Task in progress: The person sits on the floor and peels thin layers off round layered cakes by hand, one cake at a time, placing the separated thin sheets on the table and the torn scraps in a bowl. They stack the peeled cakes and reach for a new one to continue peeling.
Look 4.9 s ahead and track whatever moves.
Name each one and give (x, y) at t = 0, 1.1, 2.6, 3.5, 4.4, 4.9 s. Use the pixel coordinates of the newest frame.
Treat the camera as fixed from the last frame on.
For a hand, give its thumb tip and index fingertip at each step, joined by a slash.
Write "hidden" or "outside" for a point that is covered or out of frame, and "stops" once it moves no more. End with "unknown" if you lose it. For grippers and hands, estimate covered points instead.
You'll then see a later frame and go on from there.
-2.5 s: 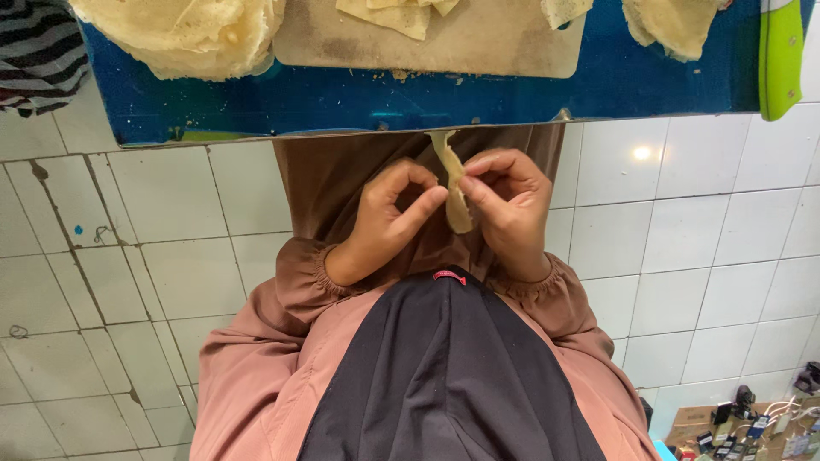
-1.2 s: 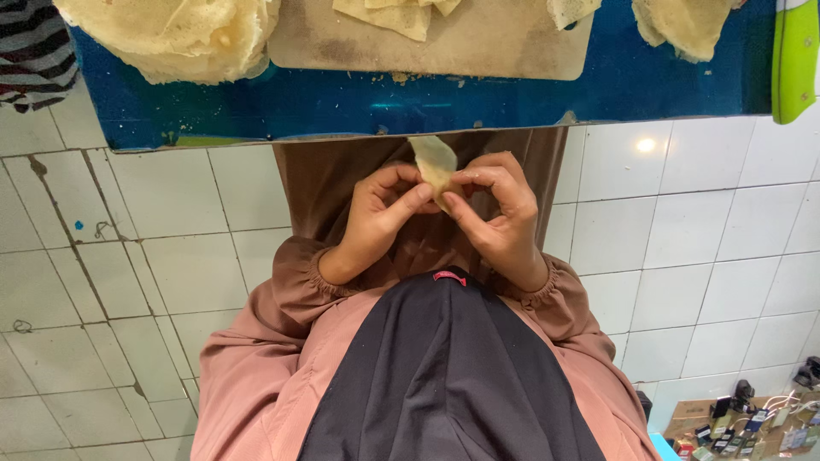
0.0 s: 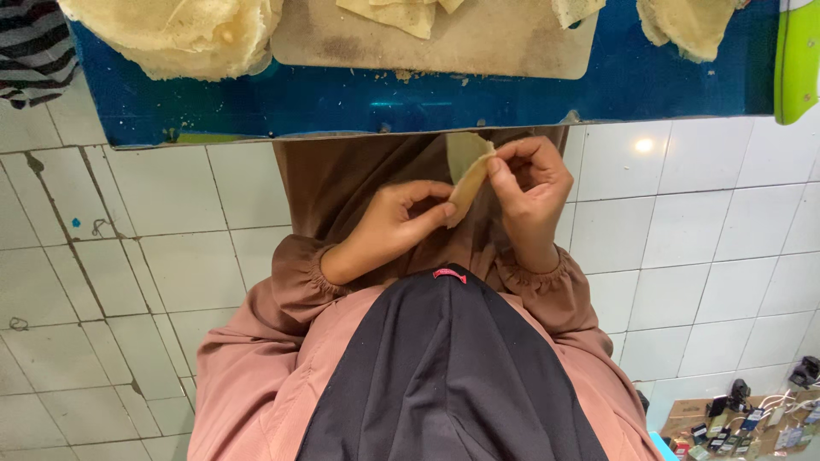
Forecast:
thin round pastry sheet: (468, 173) (433, 163) (441, 177) (448, 169) (442, 152) (431, 158)
thin round pastry sheet: (468, 173) (433, 163) (441, 177) (448, 169) (442, 152) (431, 158)
left hand: (450, 211)/(457, 199) (436, 198)/(431, 171) (441, 198)/(438, 172) (429, 189)/(430, 159) (417, 157)/(413, 150) (405, 148)/(411, 140)
right hand: (493, 160)/(499, 156) (447, 204)/(454, 187) (457, 198)/(458, 193) (470, 169)/(476, 162) (465, 145)/(466, 142) (458, 150)/(463, 138)

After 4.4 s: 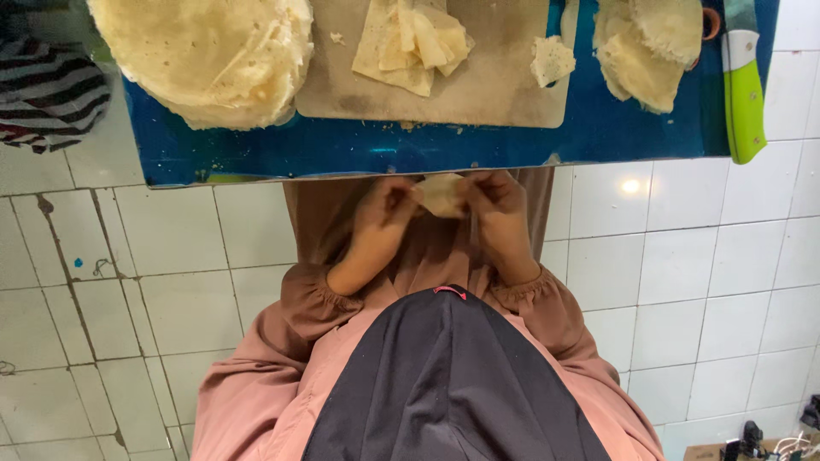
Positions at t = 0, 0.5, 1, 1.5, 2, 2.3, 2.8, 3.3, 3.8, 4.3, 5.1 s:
thin round pastry sheet: (441, 195) (431, 200) (439, 213) (443, 214) (407, 213) (346, 235) (342, 151) outside outside stops
thin round pastry sheet: (441, 195) (431, 200) (441, 214) (447, 215) (475, 213) (585, 225) outside outside outside outside (362, 45)
left hand: (417, 199)/(414, 193) (407, 191)/(411, 183) (410, 196)/(420, 189) (435, 211)/(434, 194) (374, 197)/(375, 173) (317, 205)/(331, 192) (333, 161)/(334, 154) outside outside (410, 98)/(426, 73) (302, 71)/(307, 45)
right hand: (462, 188)/(463, 186) (455, 193)/(460, 181) (454, 190)/(447, 176) (476, 193)/(470, 180) (523, 203)/(507, 185) (631, 194)/(620, 172) (409, 146)/(394, 50) outside outside (512, 61)/(525, 48) (395, 46)/(362, 15)

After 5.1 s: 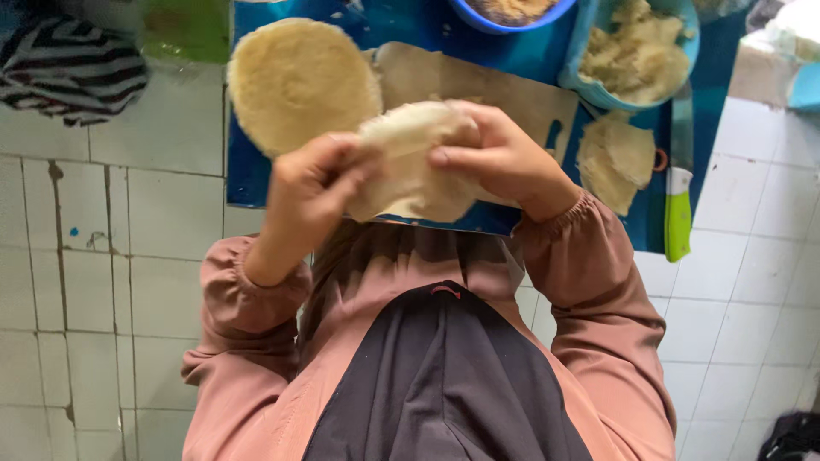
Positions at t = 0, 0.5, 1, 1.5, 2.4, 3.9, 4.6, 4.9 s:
thin round pastry sheet: (413, 160) (310, 93) (305, 88) hidden hidden hidden hidden hidden
bunch of cut pastry scraps: (438, 142) (438, 142) (445, 135) (440, 137) (484, 114) (593, 165) (580, 153) (580, 153)
left hand: (368, 168)/(375, 151) (261, 68)/(249, 57) (323, 132)/(320, 117) (420, 163)/(411, 125) (455, 154)/(460, 110) (567, 159)/(576, 141) (288, 71)/(242, 62) (292, 76)/(238, 65)
right hand: (435, 166)/(415, 136) (338, 55)/(348, 39) (455, 159)/(470, 130) (455, 153)/(462, 129) (597, 182)/(616, 173) (614, 179)/(621, 171) (480, 169)/(482, 153) (488, 193)/(490, 177)

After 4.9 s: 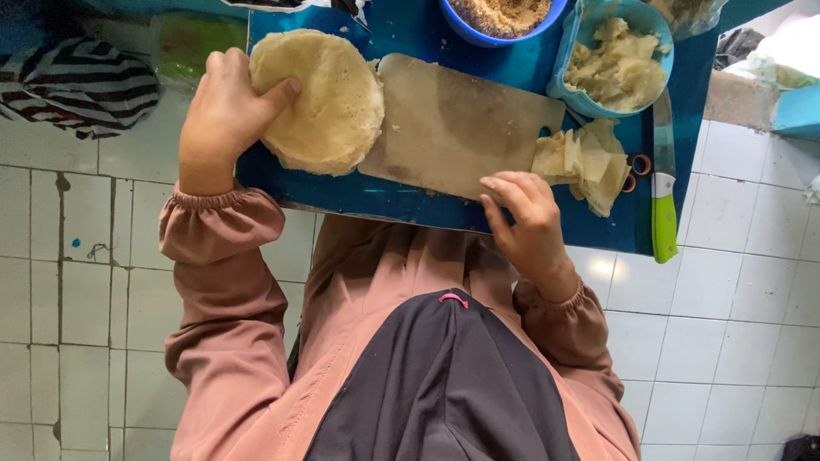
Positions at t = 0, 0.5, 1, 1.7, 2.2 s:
stack of round pastry sheets: (316, 101) (314, 100) (315, 101) (409, 142) (451, 141)
left hand: (298, 87)/(248, 77) (293, 87)/(273, 74) (293, 85)/(279, 46) (384, 147)/(386, 48) (421, 130)/(422, 67)
right hand: (485, 197)/(487, 181) (511, 212)/(514, 201) (506, 211)/(509, 198) (495, 131)/(437, 121) (469, 161)/(503, 102)

